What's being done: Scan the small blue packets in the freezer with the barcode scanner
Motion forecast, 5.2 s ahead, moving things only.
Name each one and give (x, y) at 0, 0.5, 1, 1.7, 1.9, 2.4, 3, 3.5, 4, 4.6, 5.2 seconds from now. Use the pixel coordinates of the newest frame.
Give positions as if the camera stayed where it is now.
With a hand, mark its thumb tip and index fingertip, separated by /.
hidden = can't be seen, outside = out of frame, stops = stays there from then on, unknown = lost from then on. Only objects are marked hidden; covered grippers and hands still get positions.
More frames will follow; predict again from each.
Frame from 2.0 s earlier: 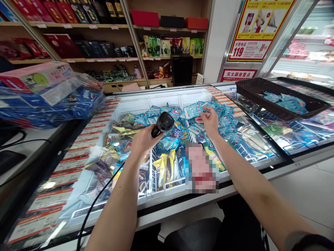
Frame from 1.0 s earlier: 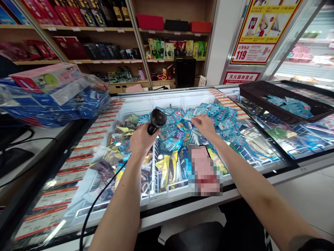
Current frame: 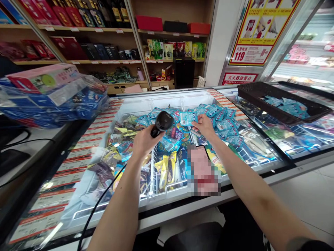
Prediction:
black barcode scanner: (163, 123) (171, 127) (178, 130) (174, 128) (175, 129) (169, 126) (159, 121) (156, 119) (155, 119) (158, 120) (170, 127)
small blue packet: (188, 119) (189, 116) (192, 113) (189, 116) (189, 116) (202, 108) stops
small blue packet: hidden hidden hidden hidden hidden hidden hidden hidden (169, 124) (176, 122) (190, 119)
left hand: (164, 132)/(158, 131) (169, 138)/(165, 135) (175, 138)/(172, 135) (170, 137)/(167, 134) (171, 138)/(168, 134) (166, 135)/(162, 131) (160, 131)/(154, 127) (157, 130)/(151, 128) (157, 129)/(150, 128) (158, 131)/(152, 128) (169, 137)/(164, 135)
right hand: (191, 123)/(197, 120) (195, 119)/(198, 116) (198, 116)/(201, 113) (196, 118)/(198, 115) (196, 118)/(198, 115) (209, 109)/(209, 109) (210, 113)/(211, 109) (184, 123)/(178, 119) (171, 127)/(171, 126) (176, 126)/(180, 114) (195, 118)/(195, 116)

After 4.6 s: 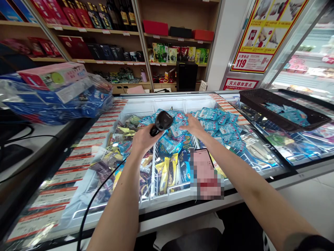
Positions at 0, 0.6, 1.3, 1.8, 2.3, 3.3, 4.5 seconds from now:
black barcode scanner: (163, 121) (175, 129) (176, 130) (174, 128) (166, 122) (154, 118) (161, 122)
small blue packet: (180, 124) (194, 122) (194, 121) (199, 121) (201, 126) hidden hidden
small blue packet: hidden hidden hidden hidden hidden (169, 114) (182, 115)
left hand: (163, 132)/(157, 129) (174, 138)/(168, 136) (174, 139)/(168, 137) (173, 137)/(168, 134) (167, 131)/(161, 128) (157, 128)/(151, 128) (163, 131)/(156, 130)
right hand: (180, 128)/(184, 116) (200, 121)/(199, 119) (200, 121)/(200, 119) (206, 118)/(206, 115) (203, 122)/(207, 117) (175, 118)/(171, 111) (185, 113)/(187, 113)

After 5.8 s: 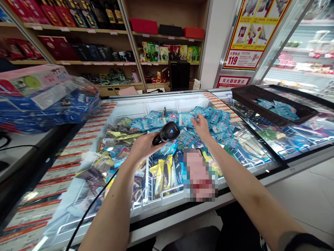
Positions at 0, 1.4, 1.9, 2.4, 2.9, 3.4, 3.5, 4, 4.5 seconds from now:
black barcode scanner: (168, 132) (150, 122) (151, 122) (154, 121) (160, 125) (167, 128) (167, 129) (169, 131) (170, 132)
small blue packet: hidden hidden (161, 131) (183, 123) (186, 117) stops
left hand: (166, 143)/(162, 139) (153, 133)/(147, 134) (153, 132)/(147, 133) (156, 132)/(150, 131) (161, 136)/(155, 134) (167, 140)/(162, 135) (167, 140)/(161, 137) (168, 142)/(162, 139) (169, 142)/(163, 139)
right hand: (192, 119)/(194, 120) (171, 129)/(174, 130) (158, 134)/(168, 134) (192, 122)/(197, 122) stops

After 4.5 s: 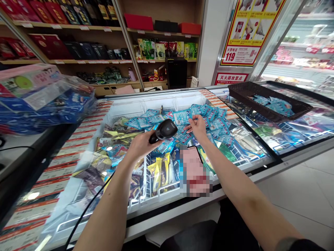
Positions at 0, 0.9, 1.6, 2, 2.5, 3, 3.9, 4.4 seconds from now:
black barcode scanner: (165, 130) (154, 125) (140, 120) (139, 120) (140, 121) (142, 121) (163, 128) (161, 126)
small blue packet: hidden hidden hidden (158, 119) (156, 123) (169, 113) (181, 114) (182, 113)
left hand: (164, 141)/(158, 137) (154, 135)/(149, 133) (143, 132)/(138, 132) (142, 131)/(137, 132) (142, 132)/(138, 132) (145, 131)/(140, 132) (164, 140)/(158, 140) (162, 139)/(157, 139)
right hand: (188, 118)/(192, 118) (188, 119)/(188, 116) (168, 117)/(166, 117) (155, 122)/(157, 120) (153, 129)/(156, 121) (174, 115)/(176, 113) (184, 116)/(188, 116) (186, 116)/(189, 116)

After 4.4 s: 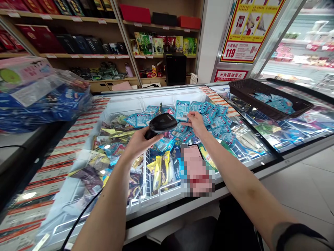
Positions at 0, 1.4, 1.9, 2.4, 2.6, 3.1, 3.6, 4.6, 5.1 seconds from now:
black barcode scanner: (162, 123) (139, 117) (137, 117) (144, 119) (155, 125) (160, 127) (161, 126) (143, 119) (119, 117)
small blue packet: hidden (156, 125) (155, 126) (179, 115) (183, 113) (182, 116) (181, 116) (187, 115) (184, 116)
left hand: (163, 137)/(158, 137) (144, 129)/(140, 130) (142, 128)/(138, 131) (149, 131)/(145, 133) (157, 136)/(151, 137) (162, 139)/(155, 139) (162, 138)/(155, 139) (147, 131)/(142, 132) (129, 126)/(126, 127)
right hand: (187, 114)/(190, 113) (170, 120)/(172, 120) (152, 135)/(160, 124) (182, 115)/(184, 111) (188, 114)/(189, 112) (188, 115)/(189, 113) (188, 114)/(189, 113) (195, 113)/(194, 110) (193, 111)/(190, 111)

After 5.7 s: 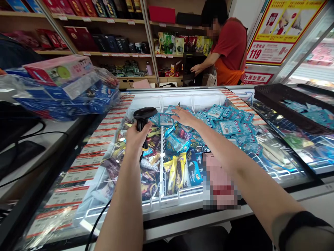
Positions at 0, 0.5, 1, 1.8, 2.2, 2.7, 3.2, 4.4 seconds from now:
black barcode scanner: (144, 116) (143, 118) (152, 123) (176, 124) (187, 127) (190, 129) (190, 129) (183, 123)
small blue packet: (166, 119) (166, 133) (175, 127) (208, 118) (208, 120) (207, 121) (206, 121) (216, 119)
left hand: (152, 124)/(148, 123) (152, 124)/(149, 124) (159, 129)/(154, 130) (180, 135)/(174, 136) (189, 139)/(180, 139) (191, 141)/(183, 141) (190, 141)/(183, 141) (185, 136)/(177, 134)
right hand: (172, 117)/(171, 110) (166, 133)/(165, 124) (173, 128)/(177, 120) (217, 116)/(220, 119) (217, 118)/(219, 120) (216, 119)/(217, 120) (216, 119)/(217, 121) (226, 117)/(228, 114)

